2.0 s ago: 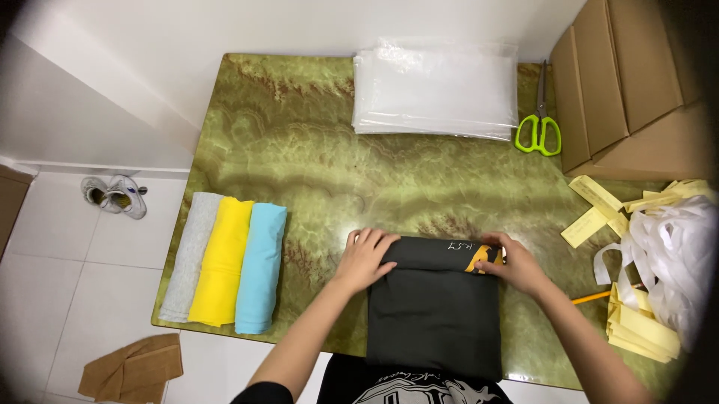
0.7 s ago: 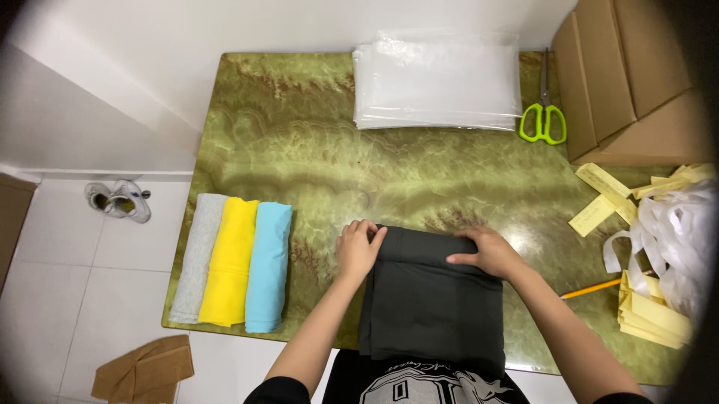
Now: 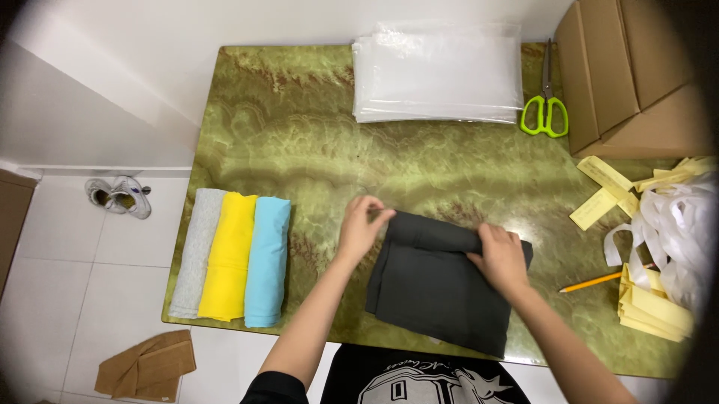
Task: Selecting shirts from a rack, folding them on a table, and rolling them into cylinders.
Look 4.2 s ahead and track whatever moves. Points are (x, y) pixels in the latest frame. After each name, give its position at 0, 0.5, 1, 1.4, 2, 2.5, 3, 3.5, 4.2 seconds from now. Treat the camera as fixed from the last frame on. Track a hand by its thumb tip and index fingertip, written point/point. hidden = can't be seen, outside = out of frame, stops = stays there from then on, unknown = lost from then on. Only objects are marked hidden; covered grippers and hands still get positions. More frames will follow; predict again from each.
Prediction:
dark gray T-shirt: (445, 275) (436, 294) (432, 252) (428, 272) (410, 262) (430, 270) (353, 248) (180, 247) (172, 257)
left hand: (396, 211)/(382, 210) (399, 271)/(404, 239) (386, 256)/(386, 228) (380, 279)/(378, 270) (390, 269)/(380, 249) (391, 305)/(379, 268) (332, 299)/(313, 270) (198, 294)/(172, 284) (232, 265)/(216, 242)
right hand: (469, 258)/(478, 237) (477, 287)/(489, 262) (473, 250)/(481, 229) (467, 277)/(481, 254) (457, 260)/(458, 236) (467, 275)/(463, 244) (390, 218)/(386, 189) (205, 200)/(200, 171) (327, 197)/(333, 181)

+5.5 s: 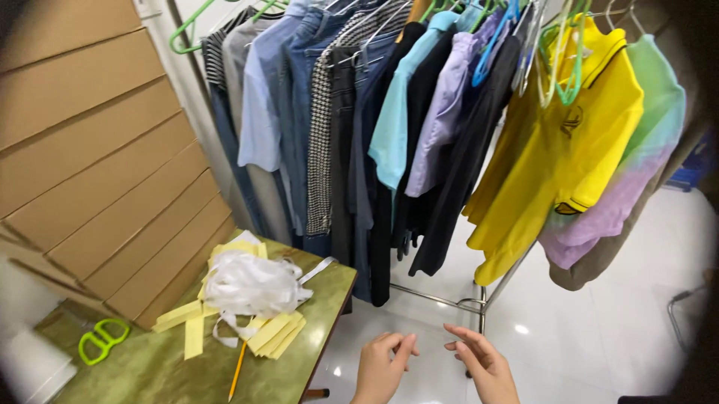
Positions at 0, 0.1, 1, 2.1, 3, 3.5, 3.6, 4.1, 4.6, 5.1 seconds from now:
light blue polo shirt: (395, 112) (395, 112) (395, 112) (395, 112) (426, 110) (424, 108) (425, 108) (430, 107) (421, 111) (411, 134)
silver wire hanger: hidden hidden outside outside outside outside outside outside (423, 40) (406, 13)
left hand: (412, 336)/(417, 355) (425, 308)/(432, 326) (420, 103)/(404, 74) (472, 50)/(474, 34) (459, 49)/(445, 54) (453, 65)/(441, 79) (446, 71)/(440, 76) (434, 97)/(433, 81) (415, 95)/(419, 96) (420, 99)/(424, 87)
right hand: (459, 345)/(450, 330) (472, 322)/(462, 305) (426, 135)/(426, 116) (498, 115)/(499, 104) (422, 103)/(428, 77) (425, 97)/(438, 94) (424, 95)/(437, 91) (438, 108)/(440, 98) (440, 88)/(425, 65) (420, 79)/(395, 41)

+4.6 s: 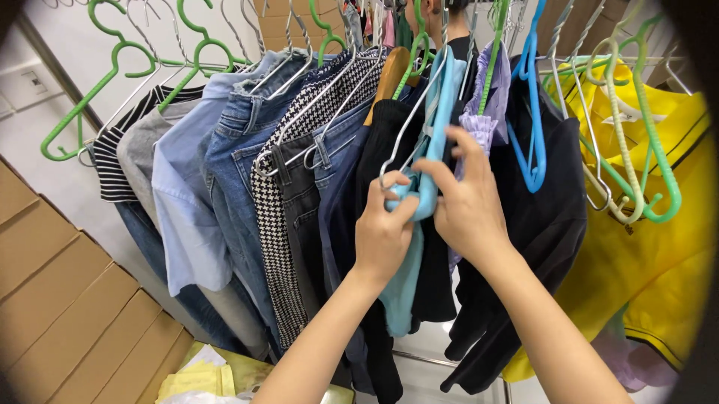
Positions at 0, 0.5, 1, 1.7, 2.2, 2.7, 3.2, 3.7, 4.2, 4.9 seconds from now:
light blue polo shirt: (416, 208) (404, 238) (410, 259) (390, 314) (389, 377) outside outside outside outside outside
silver wire hanger: (409, 126) (380, 100) (377, 62) (370, 100) (422, 151) (422, 151) hidden hidden hidden hidden
left hand: (407, 205)/(414, 208) (414, 199)/(417, 182) (400, 194)/(406, 204) (403, 228)/(400, 230) (404, 279)/(385, 287) (491, 321)/(456, 314) outside outside outside outside
right hand: (443, 190)/(417, 164) (414, 192)/(367, 144) (360, 125)/(319, 81) (357, 138)/(343, 127) (468, 243)/(472, 234) (519, 297)/(502, 288) (660, 356)/(627, 375) (609, 372)/(598, 387) outside outside

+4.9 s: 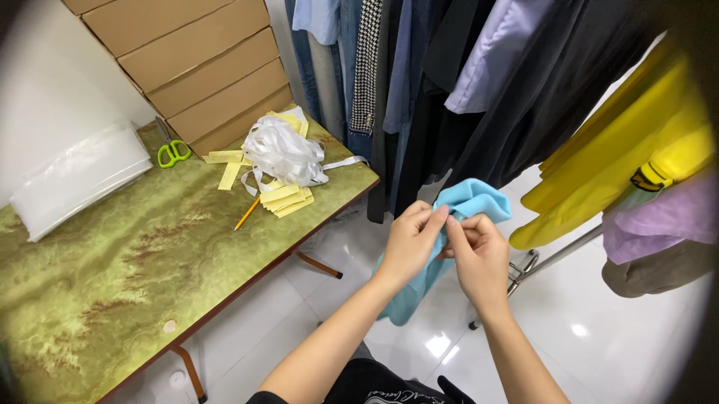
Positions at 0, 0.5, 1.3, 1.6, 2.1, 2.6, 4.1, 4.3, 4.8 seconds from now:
light blue polo shirt: (444, 241) (436, 261) (416, 263) (424, 258) (452, 246) (472, 254) (468, 254) (434, 264) (282, 317)
left hand: (446, 210)/(435, 240) (448, 247)/(444, 236) (436, 217)/(452, 199) (443, 212)/(451, 194) (415, 239)/(414, 210) (456, 251)/(451, 213) (343, 276)/(344, 270) (313, 290)/(315, 283) (158, 386)/(159, 380)
right hand: (450, 221)/(454, 230) (441, 230)/(439, 234) (451, 236)/(458, 213) (450, 223)/(462, 215) (486, 206)/(493, 201) (523, 235)/(533, 219) (534, 204)/(549, 200) (501, 201)/(517, 200) (348, 256)/(347, 247)

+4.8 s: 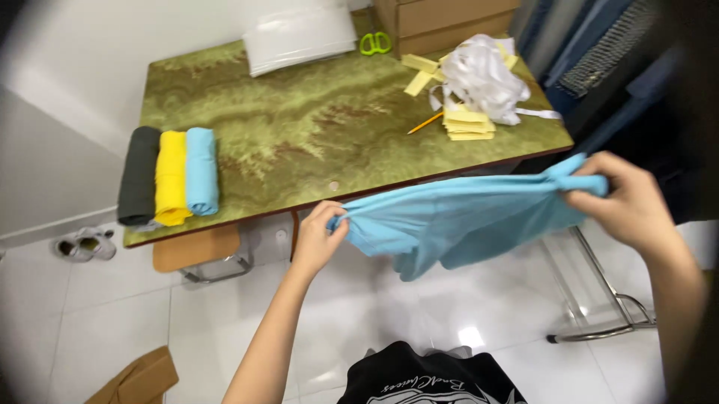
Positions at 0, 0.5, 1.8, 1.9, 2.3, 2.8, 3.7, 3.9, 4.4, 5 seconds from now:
light blue polo shirt: (472, 219) (360, 212) (314, 106) (316, 108) (320, 115) (323, 115) (312, 97) (315, 103) (319, 121) (322, 130)
left hand: (344, 221)/(346, 217) (214, 214)/(215, 216) (214, 91)/(226, 88) (221, 97)/(233, 94) (238, 98)/(222, 102) (258, 106)/(249, 94) (291, 96)/(299, 77) (307, 121)/(308, 103) (289, 165)/(273, 159) (286, 207)/(283, 210)
right hand: (567, 196)/(575, 186) (422, 163)/(430, 157) (315, 9)/(320, 8) (315, 17)/(319, 15) (326, 51)/(329, 40) (343, 55)/(356, 50) (326, 86)/(317, 99) (331, 86)/(331, 91) (333, 100)/(342, 95) (379, 190)/(383, 190)

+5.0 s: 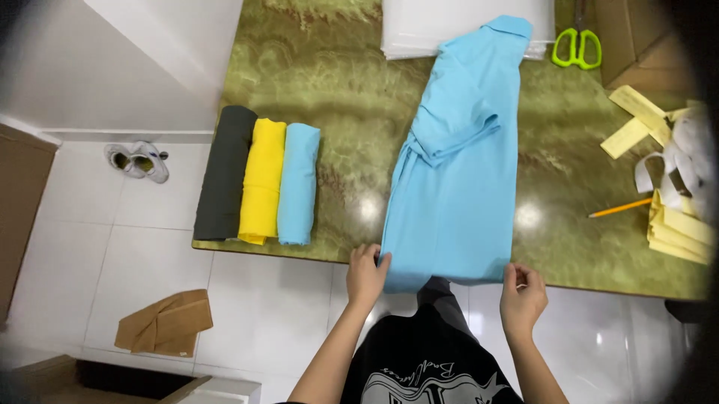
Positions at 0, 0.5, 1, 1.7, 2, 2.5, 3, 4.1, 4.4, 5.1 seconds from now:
light blue polo shirt: (458, 163) (458, 164) (456, 181) (462, 173) (462, 173) (468, 158) (470, 153) (470, 117) (462, 127) (459, 149)
left hand: (389, 258)/(382, 257) (379, 265)/(375, 266) (391, 267)/(391, 282) (373, 286)/(371, 285) (385, 252)/(381, 244) (408, 175)/(402, 174) (417, 165)/(404, 156) (451, 64)/(440, 53) (439, 71)/(447, 64) (438, 88)/(442, 73)
right hand: (509, 267)/(513, 268) (490, 278)/(489, 289) (502, 283)/(501, 283) (527, 307)/(533, 305) (538, 265)/(540, 260) (514, 191)/(524, 196) (513, 158)/(524, 163) (528, 15)/(519, 40) (554, 35)/(517, 64) (501, 105)/(505, 86)

